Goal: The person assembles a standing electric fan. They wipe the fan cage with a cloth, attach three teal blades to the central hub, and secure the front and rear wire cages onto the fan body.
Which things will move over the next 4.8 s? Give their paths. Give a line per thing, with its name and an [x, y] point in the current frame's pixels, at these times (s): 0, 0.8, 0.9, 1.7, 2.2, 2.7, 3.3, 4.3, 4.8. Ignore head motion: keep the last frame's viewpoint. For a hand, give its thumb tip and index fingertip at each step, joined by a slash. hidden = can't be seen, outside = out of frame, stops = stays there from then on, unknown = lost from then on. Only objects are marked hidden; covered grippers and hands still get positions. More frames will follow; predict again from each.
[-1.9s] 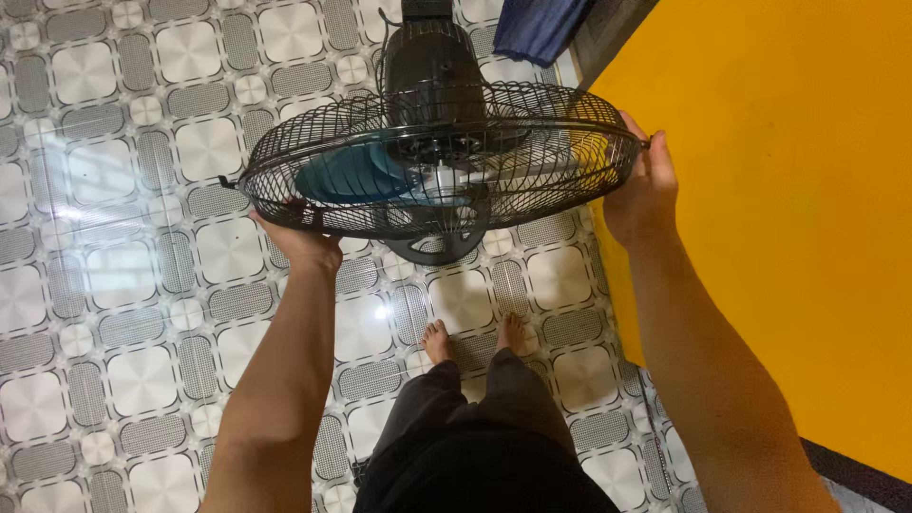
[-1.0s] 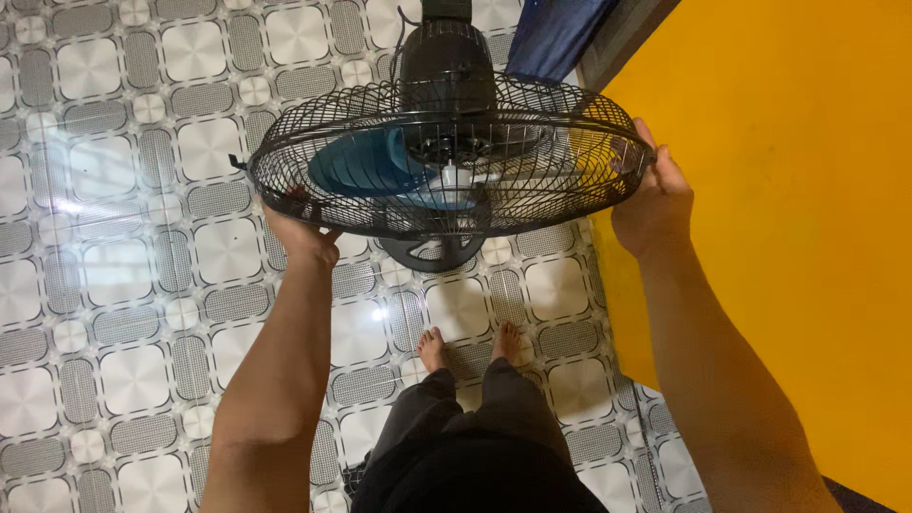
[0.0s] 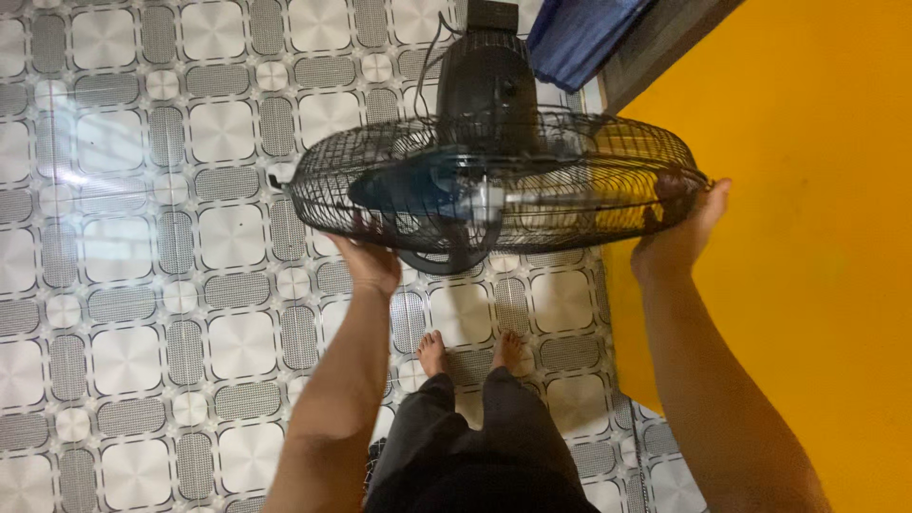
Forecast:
black wire front fan cage: [496, 204] [506, 224] [507, 226] [501, 204] [491, 163] [467, 162] [473, 163] [435, 142] [429, 148]
left hand: [321, 227]/[359, 207] [368, 231]/[387, 220] [364, 228]/[385, 212] [351, 232]/[386, 202] [335, 225]/[369, 189] [329, 223]/[358, 185] [335, 222]/[366, 185] [334, 217]/[363, 181] [347, 221]/[376, 195]
right hand: [730, 186]/[686, 175] [723, 198]/[678, 173] [723, 208]/[681, 180] [718, 206]/[685, 166] [638, 212]/[713, 145] [538, 77]/[544, 81] [554, 73]/[544, 72] [706, 128]/[652, 134] [688, 138]/[641, 128]

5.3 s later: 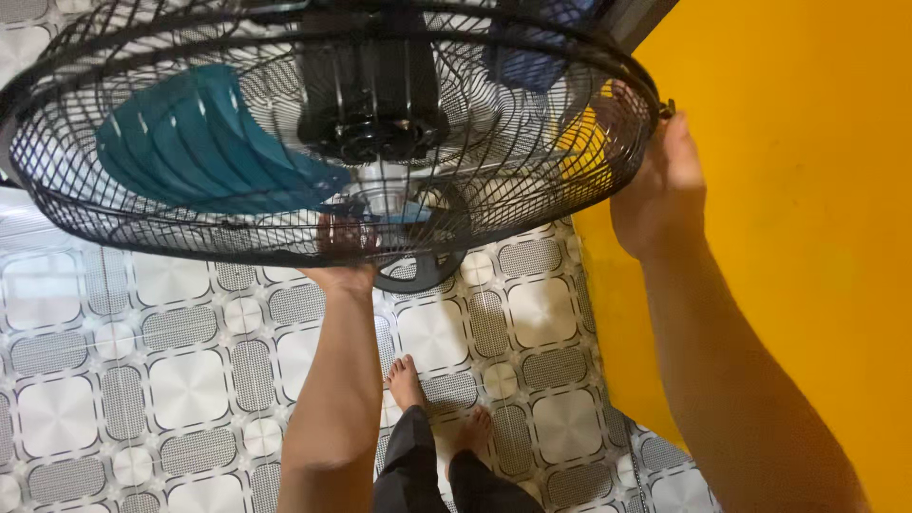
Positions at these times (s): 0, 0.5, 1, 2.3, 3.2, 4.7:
black wire front fan cage: [342, 157] [349, 171] [369, 173] [336, 152] [346, 141] [376, 157]
left hand: [281, 253]/[325, 215] [310, 252]/[330, 225] [317, 240]/[342, 213] [288, 263]/[332, 210] [284, 266]/[324, 214] [296, 280]/[330, 224]
right hand: [685, 119]/[620, 93] [672, 132]/[625, 104] [680, 146]/[632, 112] [696, 93]/[586, 100] [671, 97]/[596, 90] [292, 54]/outside

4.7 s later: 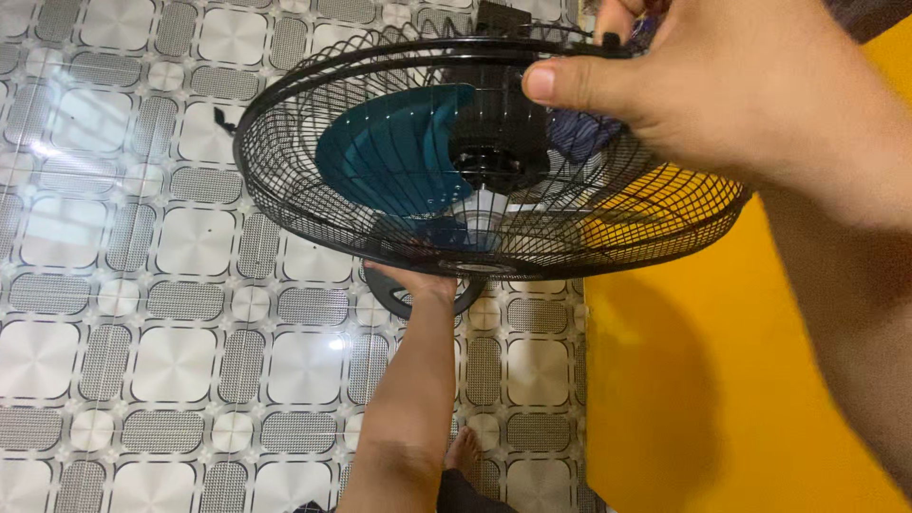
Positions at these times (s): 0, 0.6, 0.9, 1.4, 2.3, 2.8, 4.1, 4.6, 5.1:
black wire front fan cage: [492, 174] [495, 184] [491, 190] [496, 181] [483, 186] [526, 189] [532, 237] [485, 234] [467, 238]
left hand: [361, 266]/[398, 225] [366, 274]/[399, 237] [364, 273]/[396, 230] [366, 274]/[396, 233] [360, 260]/[391, 228] [316, 210]/[341, 195] [298, 229]/[335, 206] [275, 219]/[308, 202] [256, 235]/[295, 204]
right hand: [539, 80]/[616, 42] [582, 78]/[632, 81] [601, 135]/[618, 85] [542, 104]/[622, 82] [583, 93]/[579, 50] [697, 194]/[728, 127] [696, 305]/[721, 225] [728, 294]/[752, 207] [705, 253]/[699, 209]

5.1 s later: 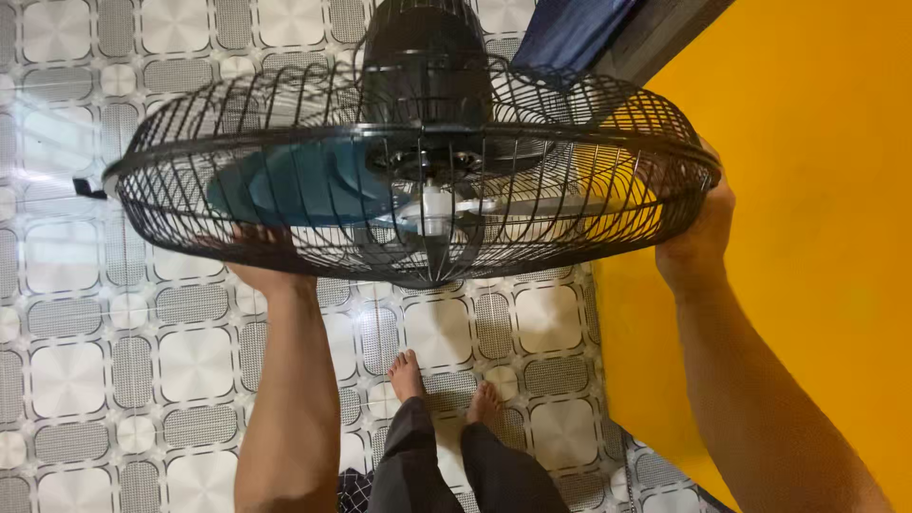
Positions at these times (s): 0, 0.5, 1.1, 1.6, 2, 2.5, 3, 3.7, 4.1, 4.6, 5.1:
black wire front fan cage: [416, 211] [412, 224] [490, 232] [508, 195] [511, 159] [457, 151] [441, 187] [431, 205] [437, 201] [441, 192] [447, 218]
left hand: [202, 241]/[241, 199] [225, 231]/[246, 214] [270, 233]/[313, 222] [284, 233]/[326, 231] [307, 234]/[336, 218] [273, 215]/[313, 209] [287, 196]/[127, 140] [308, 212]/[193, 144] [308, 211]/[198, 136] [284, 210]/[163, 123] [116, 60]/[224, 99]
right hand: [668, 192]/[663, 139] [730, 157]/[656, 127] [774, 160]/[694, 146] [766, 138]/[695, 129] [765, 110]/[685, 104] [780, 93]/[689, 83] [721, 93]/[748, 29] [516, 168]/[561, 32] [533, 175]/[575, 32] [604, 165]/[671, 64] [681, 159]/[673, 124]

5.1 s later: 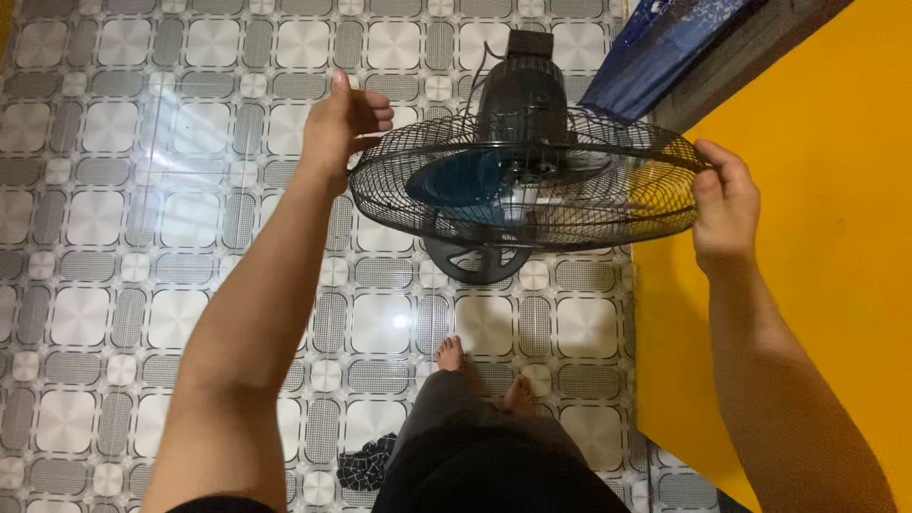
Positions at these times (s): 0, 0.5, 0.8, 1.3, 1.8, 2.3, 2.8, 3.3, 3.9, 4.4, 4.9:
black wire front fan cage: [524, 200] [543, 216] [542, 214] [535, 203] [528, 188] [518, 177] [510, 168] [513, 157] [526, 186] [493, 156] [511, 163]
left hand: [327, 70]/[376, 101] [331, 78]/[399, 112] [342, 72]/[403, 99] [348, 58]/[395, 81] [526, 211]/[506, 100] [396, 175]/[328, 175] [430, 232]/[463, 216] [432, 228]/[460, 203] [506, 197]/[449, 86] [473, 198]/[455, 111] [482, 202]/[461, 118]
right hand: [703, 171]/[700, 148] [753, 175]/[694, 171] [749, 177]/[695, 178] [753, 150]/[709, 149] [728, 148]/[689, 160] [562, 89]/[573, 72] [566, 108]/[566, 106] [574, 95]/[577, 97] [725, 127]/[726, 107] [609, 207]/[584, 199] [622, 194]/[570, 172]

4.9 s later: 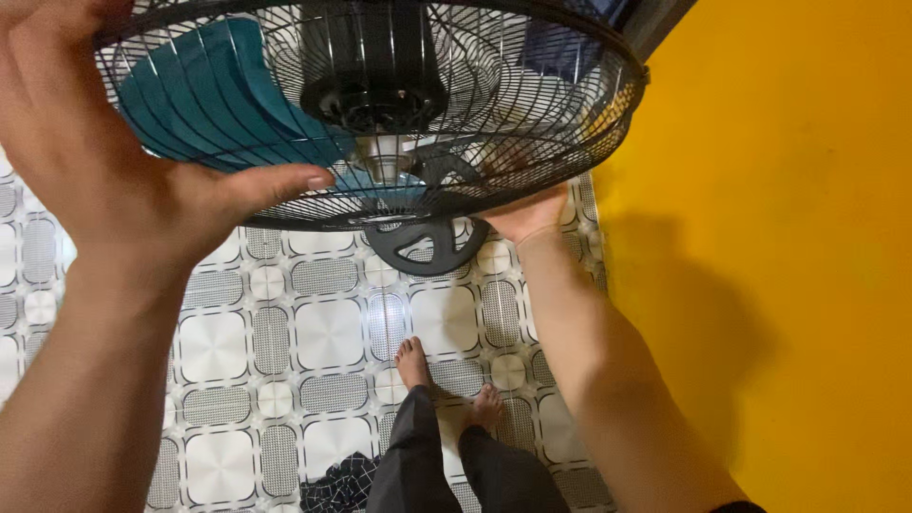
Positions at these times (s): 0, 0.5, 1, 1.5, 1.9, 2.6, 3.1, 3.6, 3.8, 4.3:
black wire front fan cage: [373, 125] [394, 128] [389, 127] [384, 115] [365, 117] [359, 120] [358, 119] [352, 138] [347, 140] [330, 141]
left hand: [283, 188]/[131, 29] [297, 197]/[138, 37] [291, 189]/outside [300, 177]/outside [280, 185]/[94, 15] [325, 172]/[124, 1] [327, 168]/outside [376, 153]/outside [374, 157]/outside [191, 98]/outside
right hand: [560, 156]/[492, 134] [561, 153]/[503, 137] [558, 143]/[503, 142] [558, 144]/[501, 135] [670, 56]/[617, 47] [649, 39]/[585, 37] outside/[619, 0] outside outside outside

